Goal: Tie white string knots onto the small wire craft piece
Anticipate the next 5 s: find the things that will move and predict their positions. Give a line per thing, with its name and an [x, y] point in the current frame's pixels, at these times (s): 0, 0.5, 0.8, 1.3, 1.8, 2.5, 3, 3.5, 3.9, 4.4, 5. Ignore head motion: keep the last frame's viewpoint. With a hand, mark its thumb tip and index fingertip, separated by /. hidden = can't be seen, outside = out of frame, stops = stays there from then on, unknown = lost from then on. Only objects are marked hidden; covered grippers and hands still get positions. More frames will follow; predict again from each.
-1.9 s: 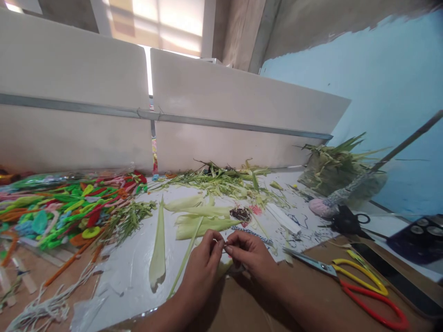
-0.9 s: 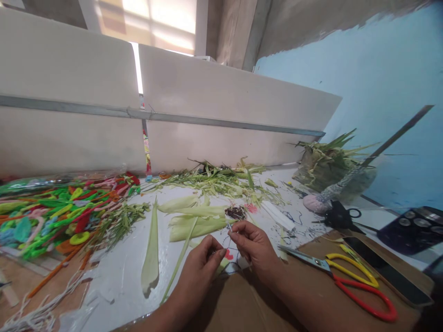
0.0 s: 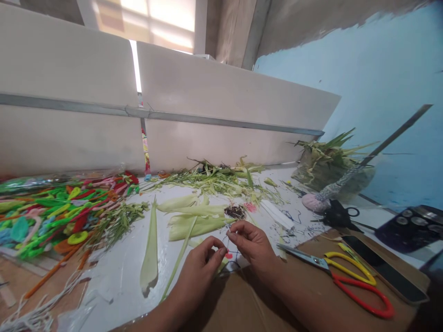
small thin wire craft piece: [228, 241] [227, 243] [225, 242] [222, 241] [200, 230] [212, 236] [221, 243] stops
left hand: [228, 249]/[227, 256] [226, 247]/[226, 263] [225, 249]/[229, 252] [221, 241]/[221, 252] [202, 227]/[202, 238] [215, 235]/[214, 245] [223, 245]/[226, 253] [220, 246]/[222, 252] [220, 249]/[224, 253] [220, 250]/[224, 253] [220, 246]/[222, 251]
right hand: [228, 234]/[230, 236] [227, 236]/[228, 239] [226, 238]/[227, 241] [225, 237]/[226, 238] [253, 209]/[250, 207] [257, 205]/[254, 205] [222, 239]/[223, 244] [219, 254]/[219, 246] [227, 244]/[226, 248] [228, 245]/[227, 249] [233, 243]/[229, 241]

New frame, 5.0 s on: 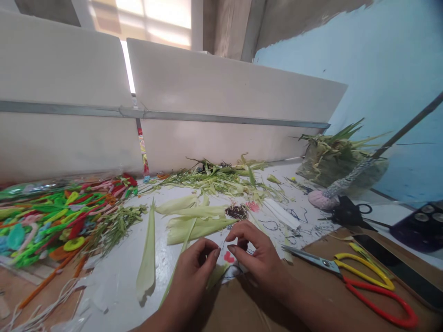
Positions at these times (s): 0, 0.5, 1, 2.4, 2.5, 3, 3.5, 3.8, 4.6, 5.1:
small thin wire craft piece: [221, 248] [221, 249] [222, 252] [221, 250] [221, 250] [222, 253] [221, 251] [222, 251] [221, 252] [212, 245]
short white string: [225, 246] [221, 255] [223, 257] [221, 257] [221, 257] [222, 257] [221, 256] [222, 255] [222, 255] [218, 256]
left hand: [220, 250]/[222, 256] [219, 253]/[223, 258] [220, 256]/[227, 259] [220, 250]/[224, 260] [220, 249]/[223, 260] [221, 252]/[222, 264] [220, 251]/[223, 259] [220, 250]/[223, 259] [222, 253]/[224, 260] [210, 243]/[210, 249]
right hand: [233, 248]/[228, 246] [225, 249]/[224, 253] [228, 251]/[226, 257] [227, 250]/[225, 253] [225, 252]/[223, 255] [228, 252]/[226, 258] [228, 253]/[227, 257] [228, 252]/[227, 254] [228, 254]/[227, 255] [235, 268]/[235, 265]

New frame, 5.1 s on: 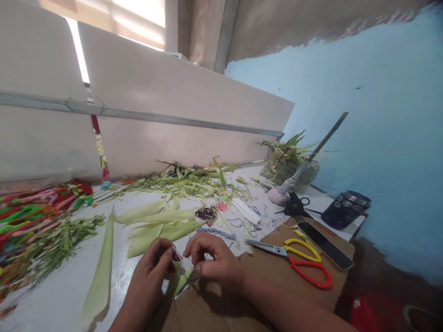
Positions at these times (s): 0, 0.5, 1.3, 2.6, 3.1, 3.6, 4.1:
short white string: [183, 263] [192, 266] [189, 253] hidden hidden hidden hidden
left hand: [175, 250]/[175, 256] [170, 240]/[169, 246] [181, 246]/[179, 255] outside unknown
right hand: [198, 272]/[198, 269] [195, 274]/[194, 265] [188, 261]/[192, 257] [183, 266]/[185, 261] [188, 263]/[186, 261] [181, 177]/[176, 176] [171, 179]/[174, 177]

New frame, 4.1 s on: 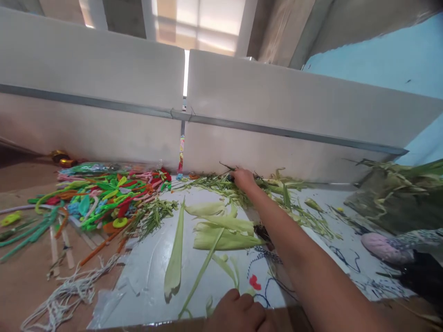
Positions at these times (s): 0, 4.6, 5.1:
right hand: [230, 180]/[233, 178] [308, 263]/[298, 261] [282, 252]/[275, 252]

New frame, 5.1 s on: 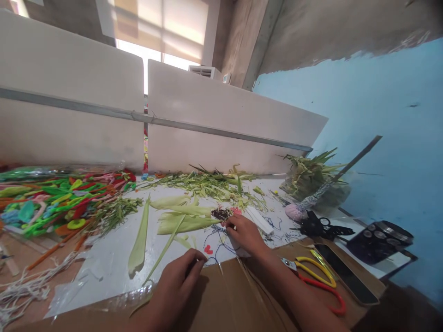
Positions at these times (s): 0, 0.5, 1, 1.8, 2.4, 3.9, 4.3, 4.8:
small thin wire craft piece: hidden hidden hidden hidden [209, 227] [204, 236] stops
left hand: [202, 260]/[206, 266] [197, 252]/[201, 256] [193, 245]/[197, 248] [190, 244]/[194, 246] [209, 231]/[209, 230] [201, 236]/[199, 243] [203, 240]/[202, 245] [202, 239]/[202, 245]
right hand: [230, 227]/[225, 228] [213, 229]/[211, 232] [209, 234]/[207, 237] [211, 224]/[210, 226] [210, 218]/[212, 220] [206, 232]/[207, 236] [204, 236]/[206, 240] [205, 237]/[206, 240]

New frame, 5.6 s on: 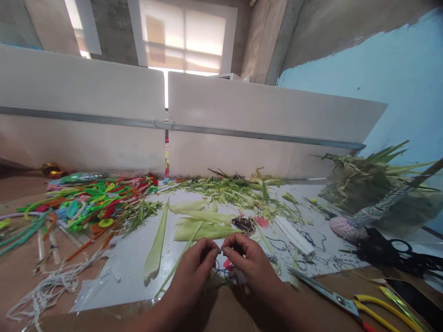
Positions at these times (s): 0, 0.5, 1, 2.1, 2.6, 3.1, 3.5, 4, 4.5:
left hand: [220, 248]/[219, 258] [222, 249]/[221, 258] [218, 248]/[217, 256] [220, 250]/[221, 258] [217, 243]/[217, 251] [222, 249]/[219, 257] [221, 250]/[219, 258] [218, 247]/[215, 252] [216, 243]/[212, 249]

